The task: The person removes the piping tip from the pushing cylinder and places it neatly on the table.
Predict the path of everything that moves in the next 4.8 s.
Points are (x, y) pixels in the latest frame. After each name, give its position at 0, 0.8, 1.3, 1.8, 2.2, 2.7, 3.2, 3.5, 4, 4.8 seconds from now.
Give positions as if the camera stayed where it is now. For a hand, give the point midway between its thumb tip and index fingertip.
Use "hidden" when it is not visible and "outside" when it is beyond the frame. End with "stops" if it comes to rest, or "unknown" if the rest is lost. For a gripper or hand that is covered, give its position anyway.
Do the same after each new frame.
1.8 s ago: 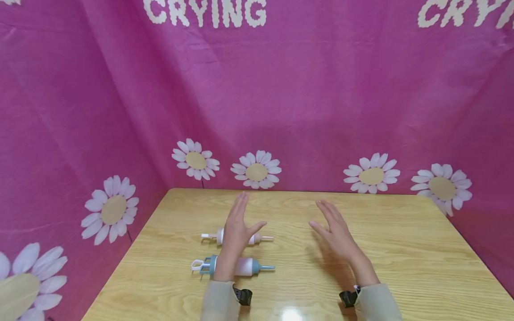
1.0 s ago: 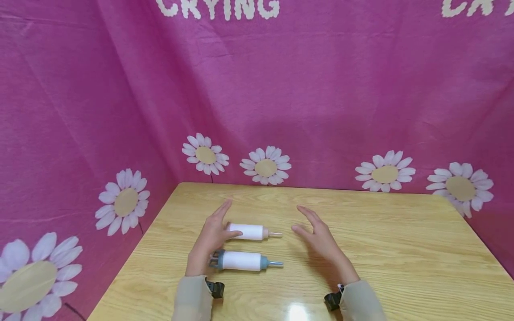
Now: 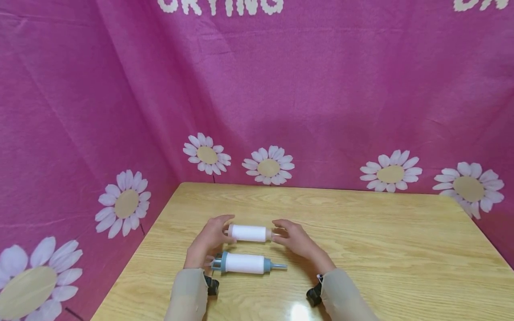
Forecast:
white piping cylinder with pink plunger cap: (247, 233) (248, 233) (250, 229) (253, 229) (259, 229) (273, 229) (291, 230) (301, 231) stops
slender pink piping tip: (277, 235) (277, 235) (281, 230) (288, 230) (294, 231) (308, 231) (326, 232) (338, 235) (343, 235) (343, 236)
pink screw ring: (269, 235) (270, 235) (272, 230) (276, 229) (283, 230) (297, 230) (315, 231) (326, 233) stops
left hand: (240, 225) (240, 229) (240, 225) (243, 225) (249, 225) (261, 224) (277, 224) (287, 226) stops
right hand: (274, 226) (271, 231) (273, 226) (278, 226) (285, 226) (298, 227) (316, 227) (326, 229) stops

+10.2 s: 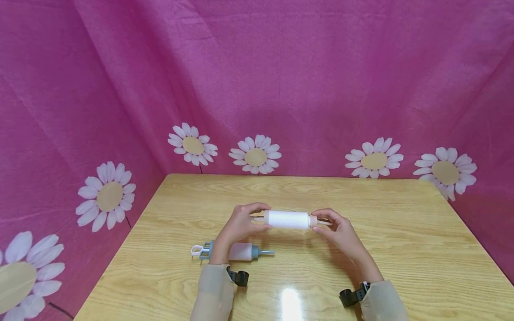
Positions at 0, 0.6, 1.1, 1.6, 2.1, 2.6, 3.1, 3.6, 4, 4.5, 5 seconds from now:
white piping cylinder with pink plunger cap: (287, 219) (284, 219) (283, 223) (283, 228) stops
slender pink piping tip: (324, 222) (327, 225) (330, 225) (329, 226) (328, 226) (327, 226) (328, 226) (326, 225) (320, 227) (314, 227) (312, 228)
pink screw ring: (313, 221) (316, 222) (319, 221) (318, 222) (318, 222) (318, 223) (318, 222) (316, 222) (311, 223) (305, 225) (302, 227)
left hand: (273, 216) (272, 215) (272, 218) (272, 222) (270, 223) (269, 223) (271, 216) (283, 214) (291, 218) (300, 222) (303, 225)

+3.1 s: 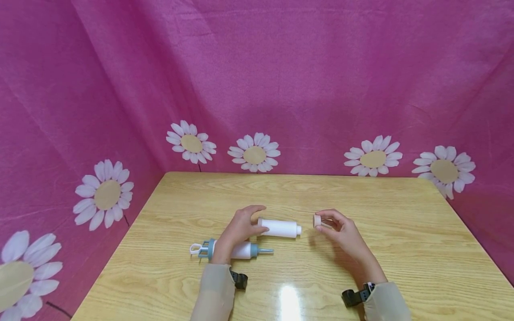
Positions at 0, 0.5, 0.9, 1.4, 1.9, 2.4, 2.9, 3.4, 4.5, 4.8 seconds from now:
slender pink piping tip: (327, 225) (325, 224) (319, 225) (313, 226) (311, 227) (309, 225) (308, 226) stops
pink screw ring: (317, 220) (315, 220) (310, 221) (304, 224) (301, 225) stops
left hand: (270, 215) (282, 212) (290, 216) (299, 221) (302, 224) (300, 220) (299, 220) stops
right hand: (317, 218) (316, 218) (310, 219) (304, 222) (303, 222) (314, 219) (313, 224) (311, 224) stops

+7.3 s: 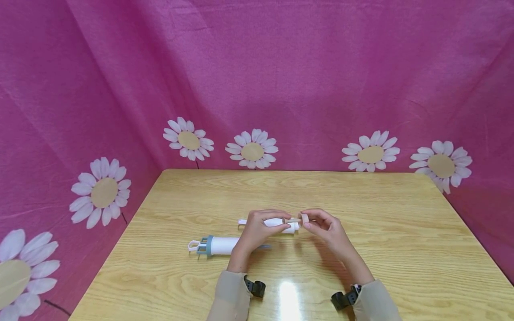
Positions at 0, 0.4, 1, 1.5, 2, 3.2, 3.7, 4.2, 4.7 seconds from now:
slender pink piping tip: (296, 219) (292, 219) (296, 219) (305, 221) (314, 222) (334, 223) stops
pink screw ring: (305, 219) (309, 219) (319, 218) (333, 219) (351, 221) (371, 224) (367, 226) (366, 229) (366, 232)
left hand: (293, 219) (291, 217) (295, 217) (303, 218) (312, 220) (332, 221) (332, 222) (333, 223) (335, 225)
right hand: (304, 215) (309, 215) (318, 214) (333, 215) (350, 216) (370, 218) (366, 219) (362, 224) (360, 228)

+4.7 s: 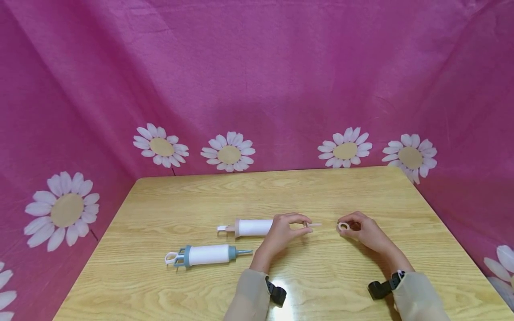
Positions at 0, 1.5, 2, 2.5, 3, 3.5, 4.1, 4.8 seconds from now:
left hand: (313, 224) (314, 229) (313, 228) (314, 228) (314, 224) (303, 214) (264, 215) (211, 234)
right hand: (338, 224) (339, 223) (338, 223) (338, 223) (338, 221) (337, 214) (305, 218) (258, 238)

